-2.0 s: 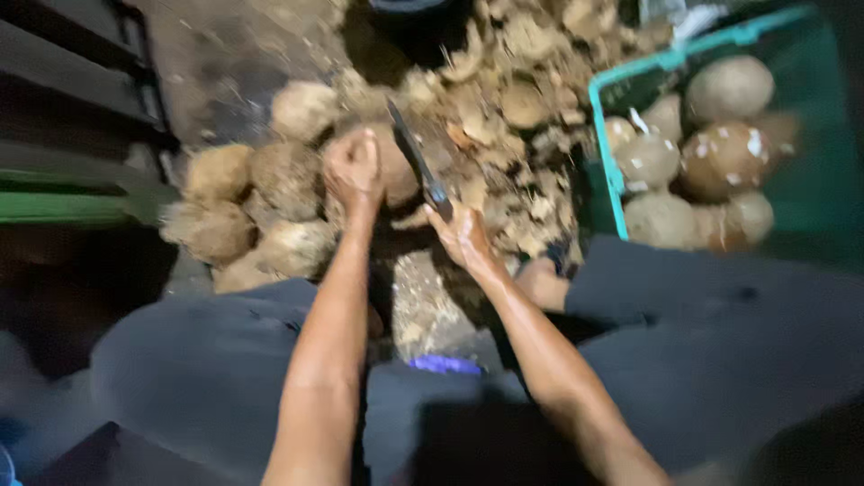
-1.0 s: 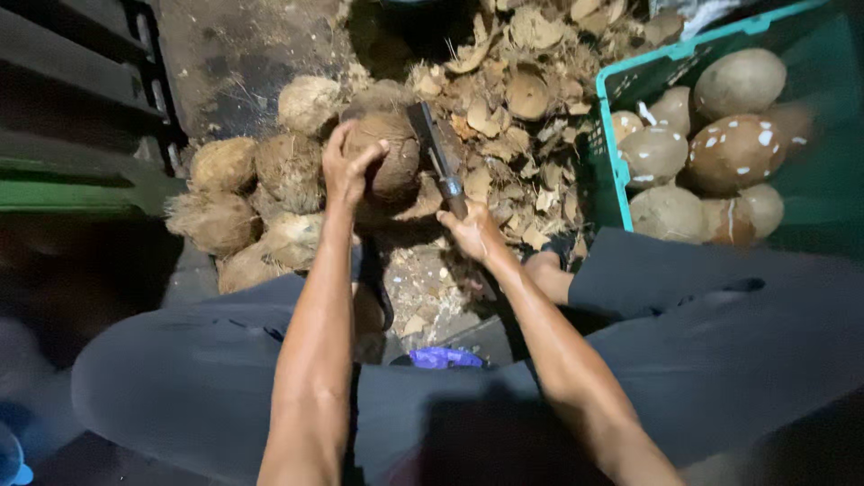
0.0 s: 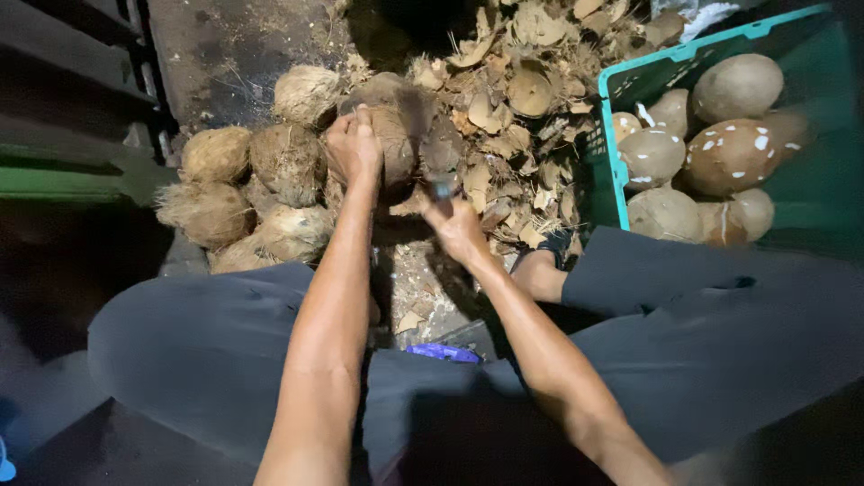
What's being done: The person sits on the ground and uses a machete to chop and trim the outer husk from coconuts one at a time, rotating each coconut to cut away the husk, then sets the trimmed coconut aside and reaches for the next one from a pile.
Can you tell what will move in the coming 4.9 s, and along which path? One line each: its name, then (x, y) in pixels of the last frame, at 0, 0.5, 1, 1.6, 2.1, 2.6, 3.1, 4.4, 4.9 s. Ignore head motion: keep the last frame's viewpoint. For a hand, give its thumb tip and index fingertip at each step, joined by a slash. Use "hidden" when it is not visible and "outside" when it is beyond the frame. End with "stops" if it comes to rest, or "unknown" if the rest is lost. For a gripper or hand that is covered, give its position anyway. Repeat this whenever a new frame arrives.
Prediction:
machete: (435, 155) (438, 134) (436, 151) (434, 145) (454, 118) (476, 105) (441, 136) (433, 143) (433, 123)
left hand: (361, 100)/(358, 112) (373, 98)/(363, 110) (368, 107)/(356, 112) (376, 117)/(356, 115) (367, 99)/(359, 112) (371, 103)/(361, 116) (376, 104)/(363, 115) (363, 99)/(357, 112) (363, 100)/(363, 120)

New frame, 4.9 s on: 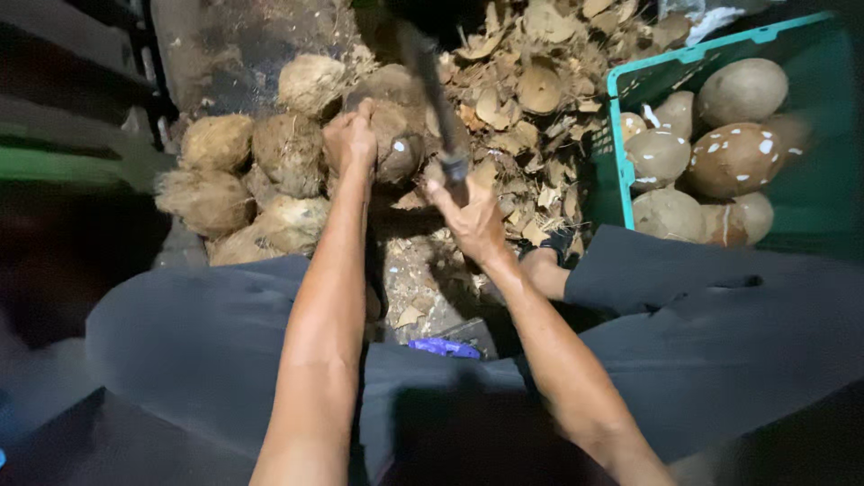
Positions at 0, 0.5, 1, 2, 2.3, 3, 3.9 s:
machete: (440, 119) (437, 131) (448, 154) (437, 124) (440, 157) (476, 93) (452, 130)
left hand: (370, 93)/(369, 113) (373, 92)/(371, 116) (379, 101)/(365, 117) (392, 103)/(364, 119) (381, 113)/(358, 124) (374, 102)/(356, 110) (368, 100)/(362, 118)
right hand: (435, 191)/(442, 199) (432, 191)/(435, 189) (438, 202)/(448, 215) (438, 193)/(445, 200) (429, 206)/(449, 219) (450, 176)/(462, 195) (434, 190)/(441, 205)

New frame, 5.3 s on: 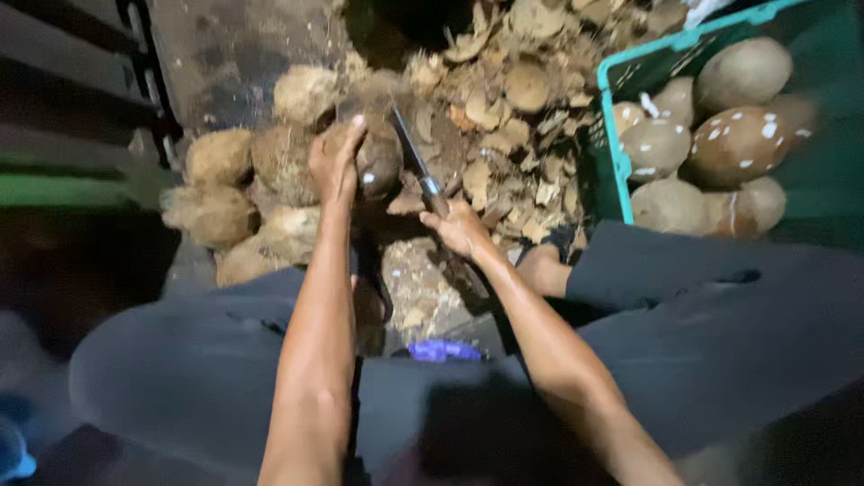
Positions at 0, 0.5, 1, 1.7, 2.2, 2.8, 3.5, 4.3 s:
machete: (419, 165) (454, 110) (462, 122) (440, 144) (459, 116) (461, 107) (448, 143) (470, 98)
brown coconut: (365, 159) (383, 147) (386, 145) (385, 148) (387, 146) (388, 148) (377, 148) (384, 146)
left hand: (355, 119)/(332, 125) (376, 115)/(356, 113) (373, 108)/(361, 111) (379, 113)/(361, 116) (379, 109)/(359, 112) (378, 115)/(355, 116) (389, 122)/(338, 117) (372, 100)/(358, 105)
right hand: (418, 211)/(438, 220) (445, 180)/(454, 181) (444, 192)/(456, 213) (446, 202)/(454, 203) (445, 185)/(460, 201) (439, 181)/(449, 198) (443, 192)/(458, 182) (452, 181)/(456, 191)

